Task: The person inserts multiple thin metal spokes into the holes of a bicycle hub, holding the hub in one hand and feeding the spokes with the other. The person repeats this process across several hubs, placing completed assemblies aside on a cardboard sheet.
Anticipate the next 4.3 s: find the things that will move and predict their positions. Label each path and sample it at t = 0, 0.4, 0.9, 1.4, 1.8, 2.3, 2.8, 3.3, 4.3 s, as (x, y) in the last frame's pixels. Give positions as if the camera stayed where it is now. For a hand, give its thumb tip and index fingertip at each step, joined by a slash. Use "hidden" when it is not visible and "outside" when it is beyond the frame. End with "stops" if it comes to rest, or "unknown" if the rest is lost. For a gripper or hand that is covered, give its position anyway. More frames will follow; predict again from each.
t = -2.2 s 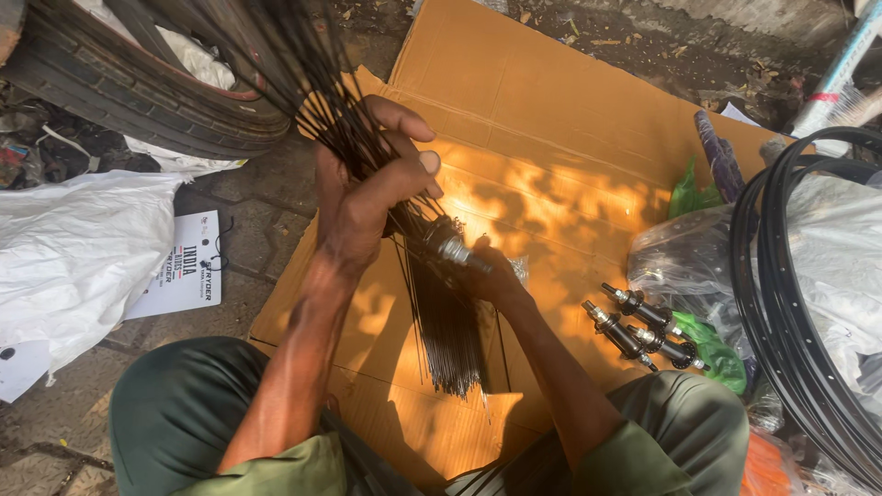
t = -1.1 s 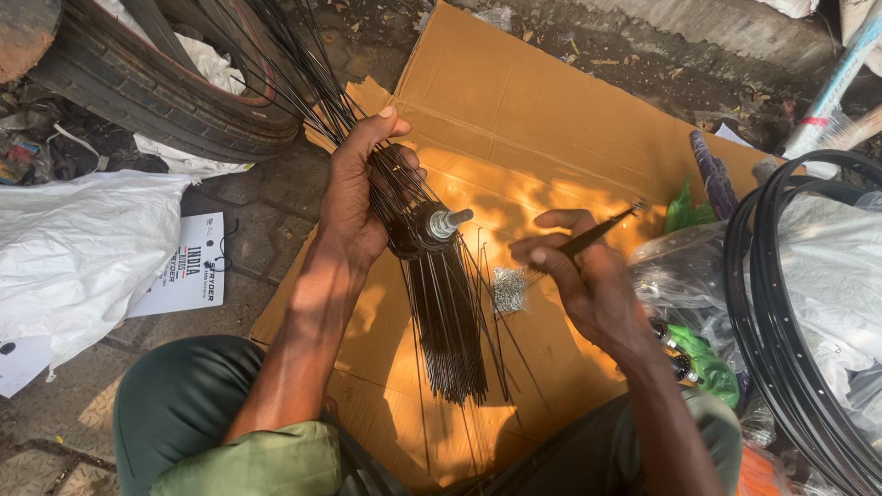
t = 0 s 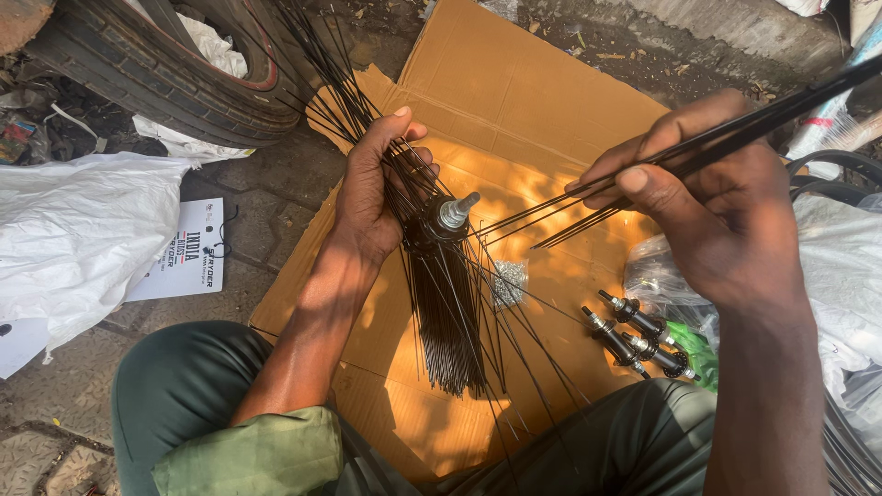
black hub laced with spokes: (441, 223) (440, 218) (446, 223) (449, 221) (448, 218) (448, 219) (447, 202) (453, 202) (460, 204)
bunch of black spokes: (692, 157) (651, 123) (663, 125) (624, 137) (651, 138) (645, 139) (726, 129) (706, 150) (615, 209)
left hand: (399, 113)/(413, 131) (396, 112)/(412, 134) (405, 114)/(416, 135) (404, 113)/(418, 134) (403, 113)/(418, 132) (401, 111)/(416, 133) (377, 106)/(397, 119) (383, 110)/(402, 125) (391, 110)/(409, 128)
right hand: (626, 173)/(649, 148) (599, 137)/(608, 106) (612, 115)/(629, 86) (572, 139)/(583, 118) (604, 130)/(619, 113) (587, 133)/(597, 110) (706, 119)/(753, 71) (678, 133)/(718, 113) (595, 201)/(597, 183)

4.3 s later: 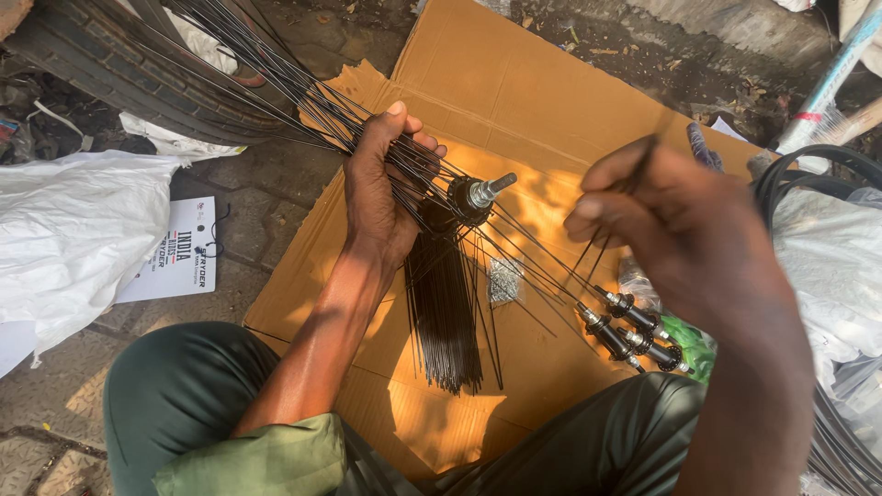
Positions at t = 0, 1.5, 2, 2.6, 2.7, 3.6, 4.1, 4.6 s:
black hub laced with spokes: (460, 203) (451, 230) (454, 227) (446, 222) (447, 219) (456, 215) (576, 213) (616, 157)
single black spoke: hidden (491, 330) (495, 314) (508, 289) (536, 255) hidden hidden hidden
left hand: (390, 108)/(408, 127) (419, 113)/(425, 117) (418, 105)/(422, 107) (406, 104)/(417, 125) (403, 102)/(414, 122) (403, 99)/(411, 118) (659, 114)/(613, 120) (674, 45)/(635, 57)
right hand: (597, 198)/(599, 180) (547, 250)/(528, 236) (485, 286)/(496, 272) (491, 275)/(496, 268) (538, 244)/(539, 230) (502, 265)/(546, 198) (539, 268)/(492, 175) (464, 231)/(477, 170)

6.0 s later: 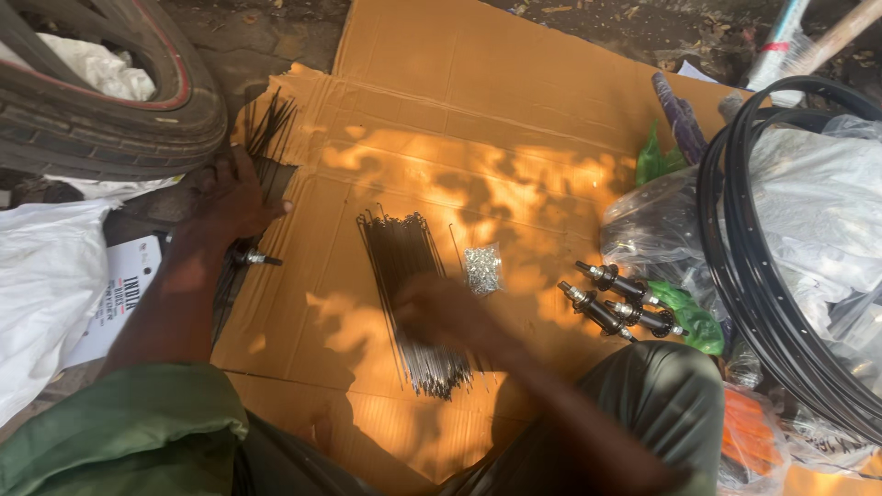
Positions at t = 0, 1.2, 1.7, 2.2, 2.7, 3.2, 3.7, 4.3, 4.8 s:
black hub laced with spokes: (227, 251) (210, 263) stops
black hub with silver axle: (619, 284) (378, 294) (370, 272) (344, 213) (381, 173) (423, 187) (432, 200) (438, 202) (438, 210)
bunch of black spokes: hidden hidden (444, 297) (481, 283) (509, 288) (490, 281) (641, 167) (630, 149) (578, 146)
left hand: (290, 205)/(233, 147) (407, 270)/(397, 277) (389, 253)/(382, 260) (351, 199)/(353, 201) (383, 174)/(390, 160) (419, 203)/(425, 173) (424, 215)/(440, 192) (431, 212)/(447, 191) (433, 221)/(445, 204)
right hand: (399, 316)/(397, 309) (484, 274)/(497, 271) (432, 289)/(439, 270) (471, 276)/(473, 278) (487, 280)/(489, 255) (466, 290)/(470, 269) (613, 133)/(646, 90) (576, 141)/(612, 119) (528, 166)/(536, 155)

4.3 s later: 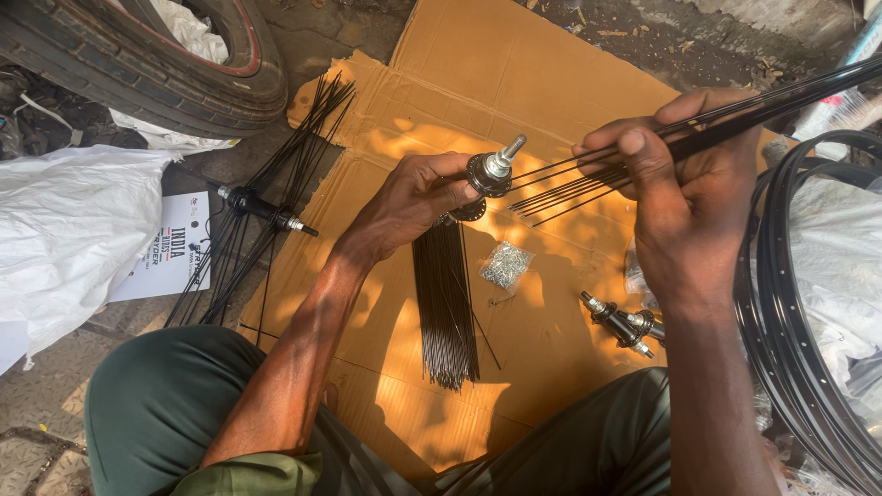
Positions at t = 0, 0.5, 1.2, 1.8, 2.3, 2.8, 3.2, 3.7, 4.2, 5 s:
black hub with silver axle: (478, 187) (478, 194) (475, 181) (476, 185) (476, 188) (474, 185) (476, 189) (486, 199) (482, 180) (481, 151)
bunch of black spokes: (685, 145) (634, 140) (729, 96) (714, 96) (709, 102) (727, 86) (686, 87) (685, 84) (606, 136) (661, 102)
left hand: (478, 190)/(494, 174) (478, 199)/(491, 185) (470, 177)/(494, 168) (469, 177)/(497, 166) (467, 179)/(495, 170) (468, 179)/(493, 174) (470, 182)/(495, 168) (476, 192)/(506, 176) (476, 176)/(500, 162) (474, 152)/(489, 133)
right hand: (635, 132)/(672, 115) (584, 152)/(591, 144) (697, 73)/(736, 47) (666, 97)/(700, 69) (661, 99)/(693, 72) (680, 90)/(689, 49) (668, 72)/(705, 21) (669, 72)/(693, 35) (588, 142)/(594, 132) (598, 111)/(615, 105)

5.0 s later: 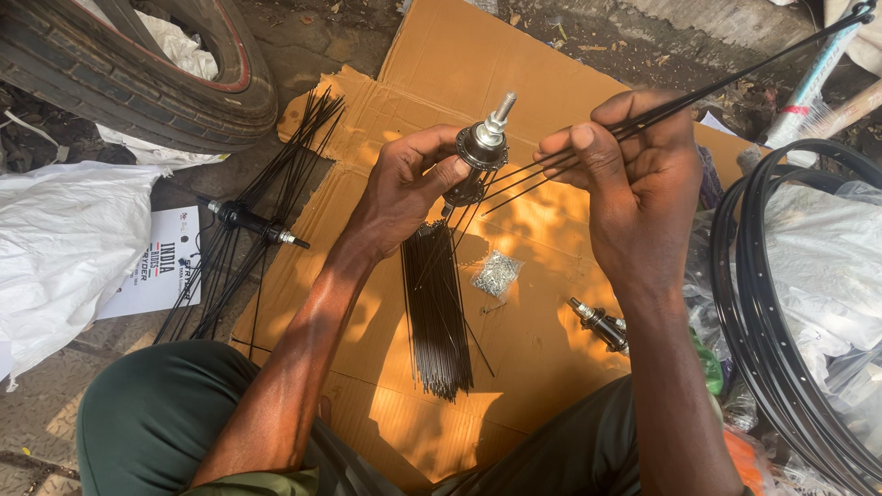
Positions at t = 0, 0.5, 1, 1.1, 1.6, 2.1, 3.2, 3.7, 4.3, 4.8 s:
black hub with silver axle: (475, 163) (476, 164) (475, 164) (471, 163) (479, 166) (476, 157) (457, 141) (464, 160) (472, 163) (471, 167)
bunch of black spokes: (648, 118) (648, 119) (600, 114) (588, 111) (656, 119) (530, 151) hidden hidden hidden hidden
pair of black spokes: hidden hidden hidden hidden hidden hidden (520, 284) (617, 197) (667, 148) (666, 124)
left hand: (468, 164)/(483, 146) (469, 167)/(483, 153) (469, 166)/(484, 150) (467, 162)/(483, 148) (476, 162)/(492, 149) (471, 152)/(489, 141) (445, 127)/(475, 120) (450, 145)/(484, 137) (458, 149)/(490, 138) (456, 153)/(491, 142)
right hand: (588, 126)/(604, 121) (585, 129)/(602, 124) (551, 160)/(563, 149) (563, 135)/(578, 131) (608, 110)/(633, 97) (521, 222)/(531, 196) (520, 262)/(527, 259) (599, 192)/(633, 165) (624, 143)/(672, 115) (608, 125)/(642, 115)

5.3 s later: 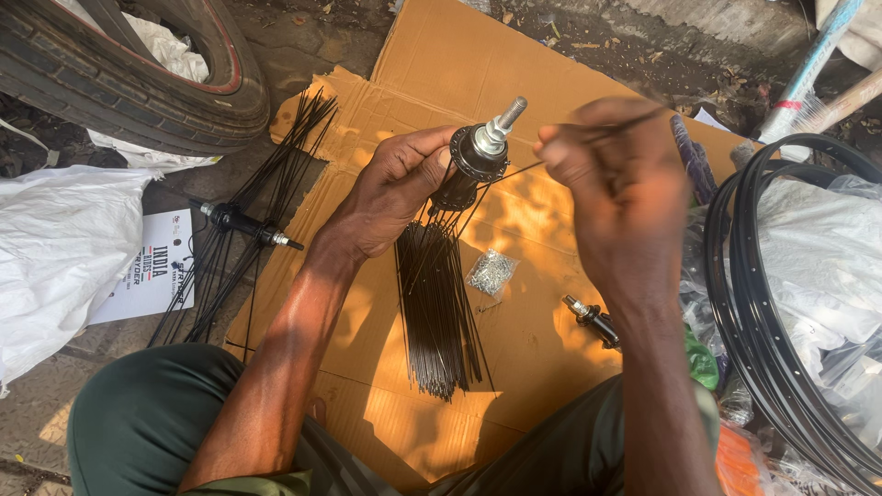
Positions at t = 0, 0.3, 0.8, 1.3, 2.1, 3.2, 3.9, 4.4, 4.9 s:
black hub with silver axle: (469, 167) (483, 166) (460, 149) (439, 165) (405, 134) (455, 166) (461, 168) (461, 175) (461, 183)
bunch of black spokes: hidden hidden hidden hidden (491, 287) (697, 164) (669, 147) (707, 121) (706, 124)
left hand: (452, 151)/(488, 138) (471, 154)/(503, 143) (454, 140)/(480, 126) (471, 199)/(479, 160) (410, 157)/(428, 112) (461, 196)/(475, 166) (463, 196)/(478, 163) (459, 202)/(476, 172) (465, 212)/(481, 181)
right hand: (548, 147)/(589, 120) (456, 265)/(501, 156) (479, 277)/(459, 272) (497, 269)/(506, 234) (490, 277)/(488, 274) (656, 151)/(689, 121) (618, 141)/(649, 128) (685, 96)/(709, 80) (677, 100)/(701, 79)

